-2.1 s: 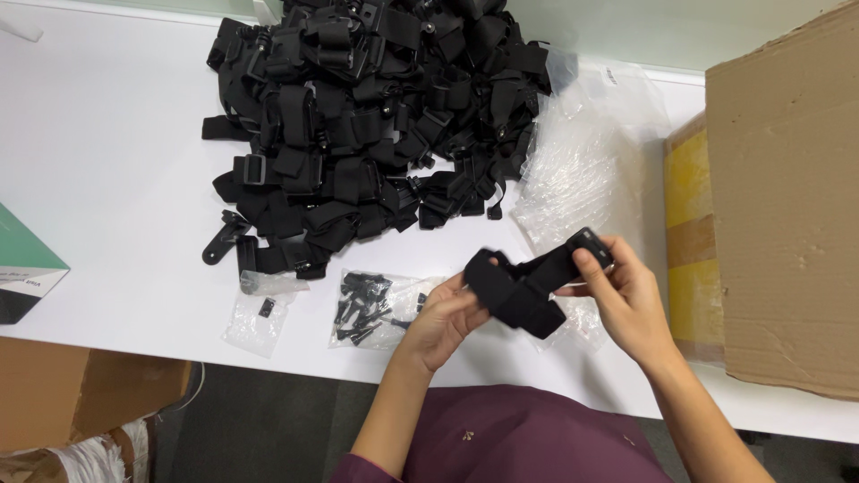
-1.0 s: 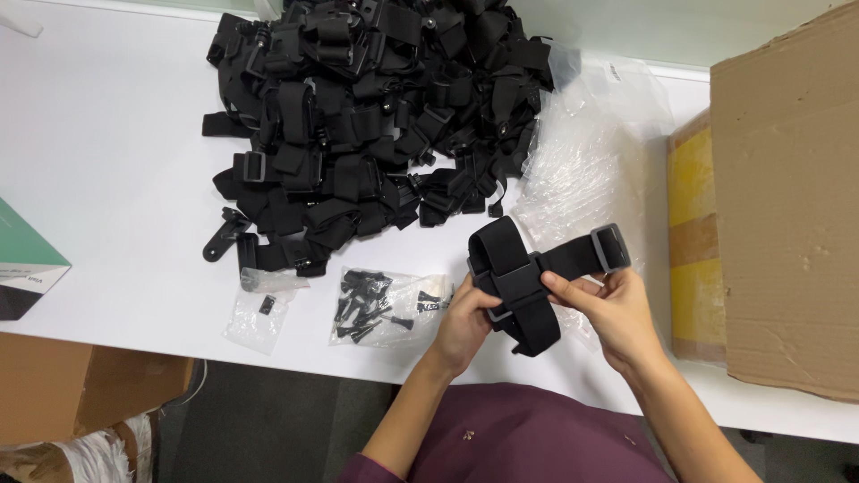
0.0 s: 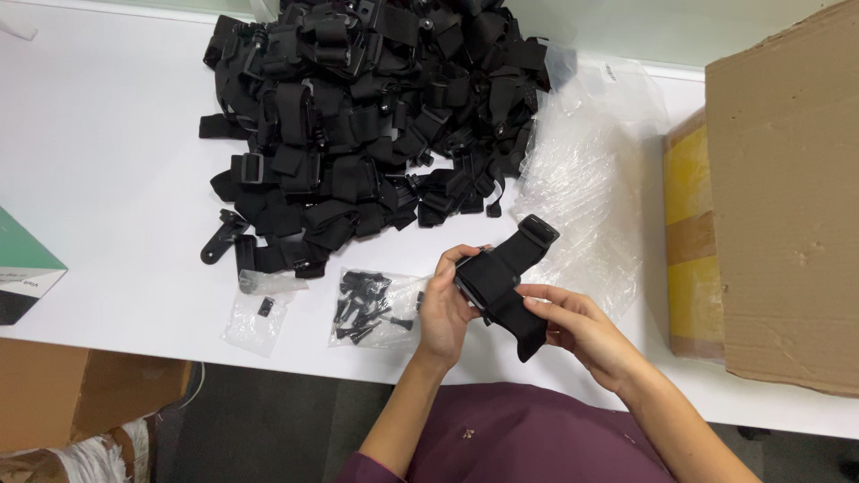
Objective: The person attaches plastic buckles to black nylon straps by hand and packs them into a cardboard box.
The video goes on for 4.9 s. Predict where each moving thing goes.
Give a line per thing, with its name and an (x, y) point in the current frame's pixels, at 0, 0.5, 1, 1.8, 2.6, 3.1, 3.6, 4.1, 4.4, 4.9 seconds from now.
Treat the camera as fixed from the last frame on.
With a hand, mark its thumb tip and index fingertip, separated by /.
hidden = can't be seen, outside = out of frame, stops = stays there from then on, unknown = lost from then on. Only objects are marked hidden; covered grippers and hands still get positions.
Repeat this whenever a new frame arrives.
black head strap with camera mount: (499, 284) (514, 289) (510, 288) (511, 291) (593, 280) (655, 284) (630, 280) (630, 278) (626, 270) (595, 274)
small clear zip bag: hidden hidden hidden hidden (543, 301) (534, 296) (528, 286) (532, 268) (534, 261) (531, 275)
left hand: (454, 271)/(475, 254) (493, 284)/(500, 267) (523, 328)/(501, 268) (485, 281)/(508, 263) (543, 280)/(526, 245) (512, 282)/(510, 271) (479, 292)/(528, 265) (505, 271)/(501, 264) (511, 277)/(524, 254) (526, 307)/(531, 243)
right hand: (531, 300)/(513, 294) (545, 292)/(539, 257) (540, 291)/(542, 267) (553, 273)/(551, 255) (594, 292)/(603, 266) (675, 295)/(650, 271) (658, 285)/(622, 267) (667, 284)/(608, 259) (678, 281)/(601, 249) (638, 287)/(579, 257)

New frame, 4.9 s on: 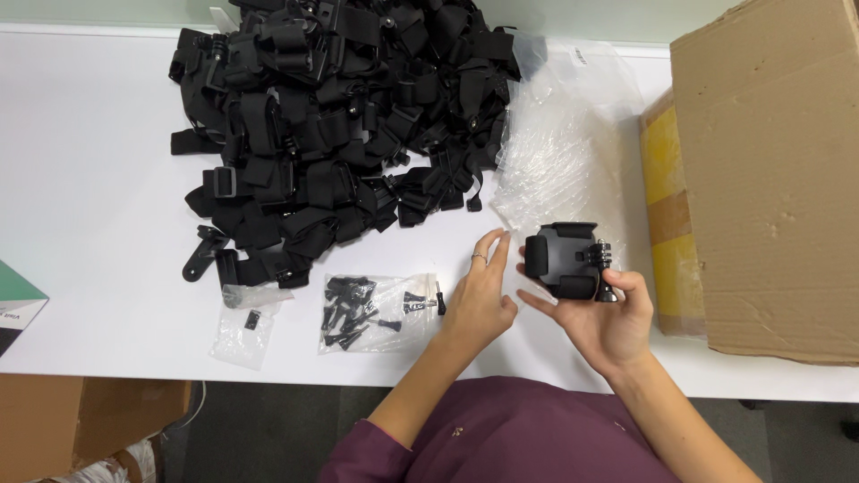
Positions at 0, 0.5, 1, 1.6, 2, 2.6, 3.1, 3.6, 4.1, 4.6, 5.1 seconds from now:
black head strap with camera mount: (565, 260) (559, 261) (534, 285) (527, 283) (520, 287) (501, 279) (484, 283) (495, 277) stops
small clear zip bag: (506, 266) (512, 281) (491, 272) (492, 266) (489, 269) (501, 275) (488, 281) (499, 277) stops
left hand: (505, 298)/(505, 234) (491, 281)/(507, 259) (500, 289)/(503, 246) (509, 297)/(513, 250) (508, 304)/(516, 252) (475, 272)/(476, 265) (456, 276)/(451, 269) (463, 281)/(463, 270) (454, 275)/(452, 273) stops
right hand: (607, 271)/(551, 245) (584, 283)/(571, 238) (526, 315)/(535, 261) (517, 301)/(530, 255) (528, 292)/(549, 270) (541, 285)/(547, 279) (546, 303)/(533, 293) (543, 276)/(543, 259) (543, 278)/(548, 272) (534, 277)/(535, 266) (535, 274)/(533, 266)

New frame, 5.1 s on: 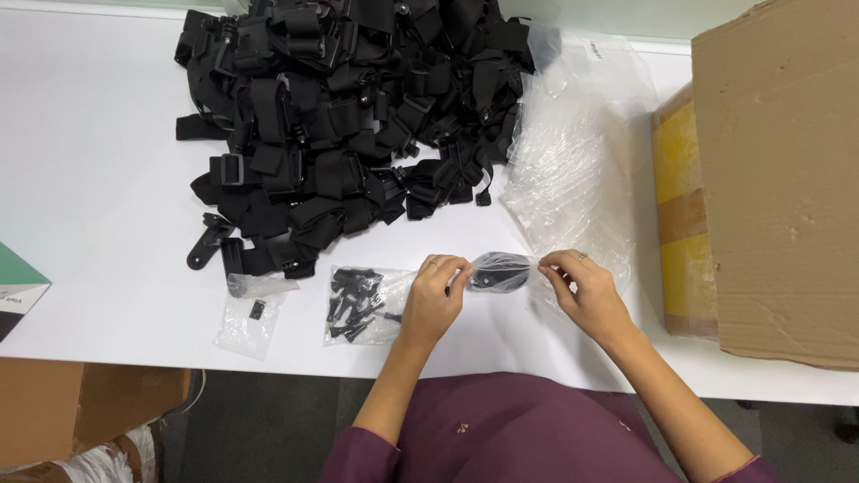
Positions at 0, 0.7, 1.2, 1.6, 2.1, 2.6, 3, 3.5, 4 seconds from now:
black head strap with camera mount: (499, 272) (503, 272) (506, 273) (508, 275) (531, 288) (695, 269) outside outside (796, 193)
small clear zip bag: (502, 271) (506, 271) (507, 272) (509, 274) (531, 285) (690, 268) outside outside (799, 186)
left hand: (468, 270)/(466, 267) (484, 272)/(480, 269) (491, 276)/(489, 273) (506, 281)/(500, 277) (522, 279)/(519, 277) (689, 259)/(658, 247) outside outside outside
right hand: (544, 271)/(542, 263) (537, 270)/(535, 260) (532, 272)/(533, 266) (523, 277)/(527, 273) (533, 290)/(540, 281) (708, 282)/(758, 278) outside outside (829, 189)/(811, 142)

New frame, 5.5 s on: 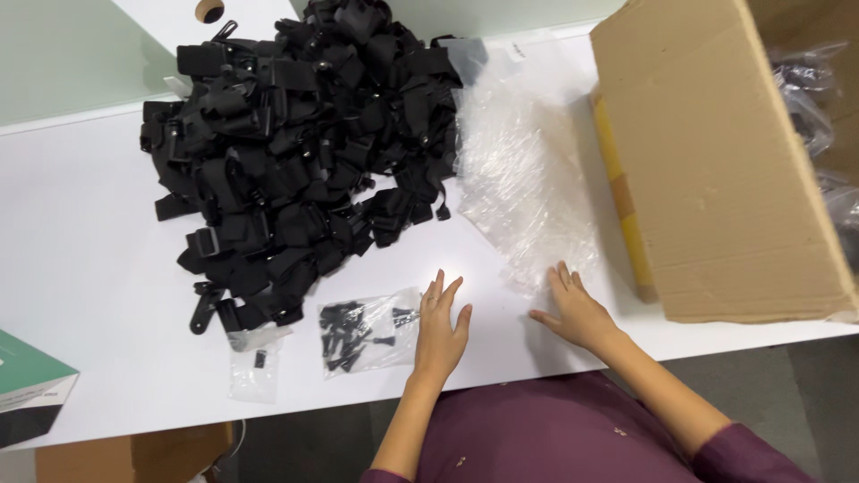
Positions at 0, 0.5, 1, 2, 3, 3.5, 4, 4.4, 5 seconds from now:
small clear zip bag: (534, 272) (519, 277) (510, 303) (518, 286) (473, 262) (449, 251) stops
black thumb screw: (421, 316) (421, 316) (421, 316) (421, 316) (421, 316) (421, 316) (416, 312) (415, 310) (465, 284)
left hand: (470, 307)/(460, 281) (482, 303)/(482, 292) (501, 303)/(499, 298) (502, 315)/(521, 295) (440, 299)/(425, 276) (392, 301)/(353, 279) (329, 335)/(316, 319) (329, 336)/(313, 320) (329, 310)/(293, 309)
right hand: (532, 313)/(549, 265) (551, 285)/(543, 279) (503, 312)/(505, 309) (532, 292)/(531, 274) (523, 276)/(514, 267) (525, 251)/(518, 239) (444, 317)/(429, 317) (421, 323)/(411, 298) (473, 293)/(470, 280)

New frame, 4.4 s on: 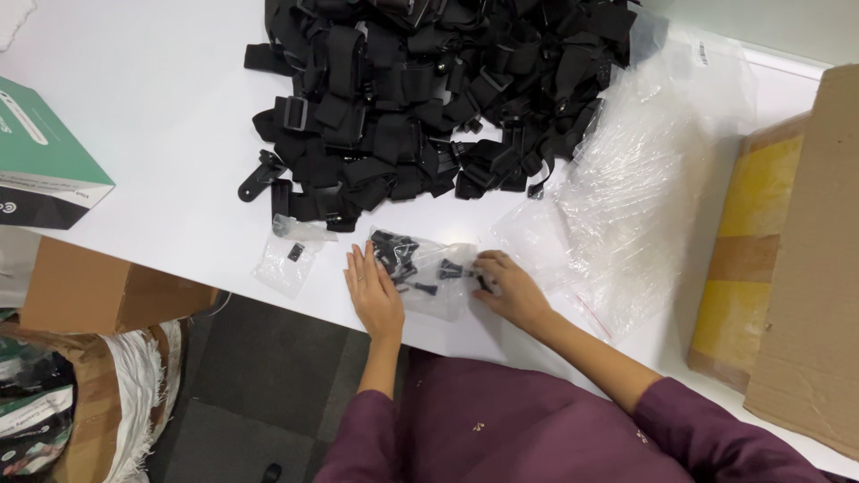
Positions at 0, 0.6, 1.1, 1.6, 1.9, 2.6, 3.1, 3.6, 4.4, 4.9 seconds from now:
black thumb screw: (482, 282) (546, 279) (552, 278) (557, 285) (555, 282) (588, 281) (634, 311) (680, 278) (621, 261) (616, 269)
black head strap with camera mount: hidden (492, 164) (492, 164) (494, 174) (523, 191) (532, 246) (568, 265) (585, 263) (578, 257) (567, 263)
left hand: (379, 265)/(369, 242) (396, 243)/(360, 225) (512, 217)/(500, 217) (511, 184)/(477, 170) (538, 207)/(515, 178) (476, 204)/(538, 201) (521, 221)/(559, 244) (554, 246)/(573, 251) (572, 259)/(576, 257) (561, 263)/(567, 262)
right hand: (476, 294)/(474, 264) (541, 289)/(542, 275) (552, 290)/(551, 273) (552, 295)/(553, 278) (552, 294)/(552, 276) (575, 277)/(571, 272) (580, 287)/(617, 304) (619, 271)/(644, 282) (619, 279)/(619, 261) (612, 285)/(614, 266)

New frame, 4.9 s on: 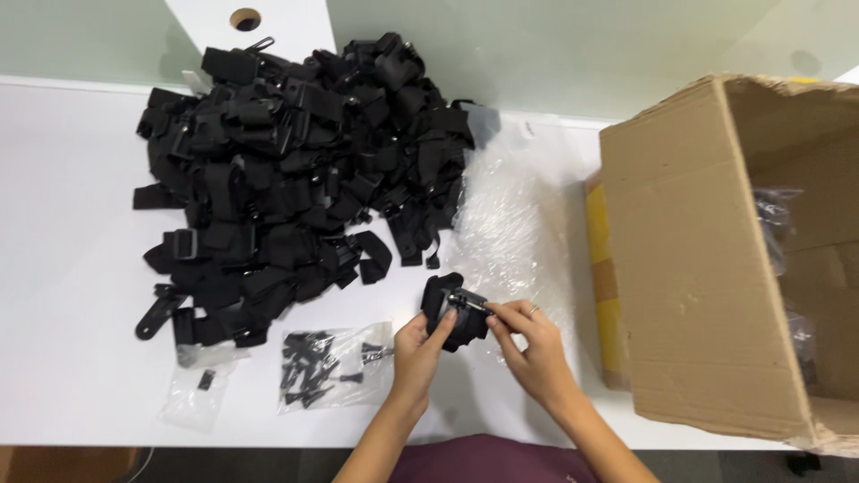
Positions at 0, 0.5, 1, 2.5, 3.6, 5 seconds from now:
black thumb screw: (479, 307) (485, 321) (482, 329) (495, 312) (491, 331) (496, 340)
black head strap with camera mount: (454, 313) (457, 321) (454, 347) (469, 340) (459, 359) (464, 353)
left hand: (450, 314)/(459, 312) (469, 327)/(425, 309) (467, 332)/(471, 317) (480, 328)/(479, 305) (484, 354)/(484, 327) (480, 342)/(480, 328)
right hand: (492, 321)/(489, 306) (487, 330)/(490, 315) (507, 331)/(505, 319) (525, 330)/(512, 351) (508, 325)/(493, 328) (513, 357)/(514, 340)

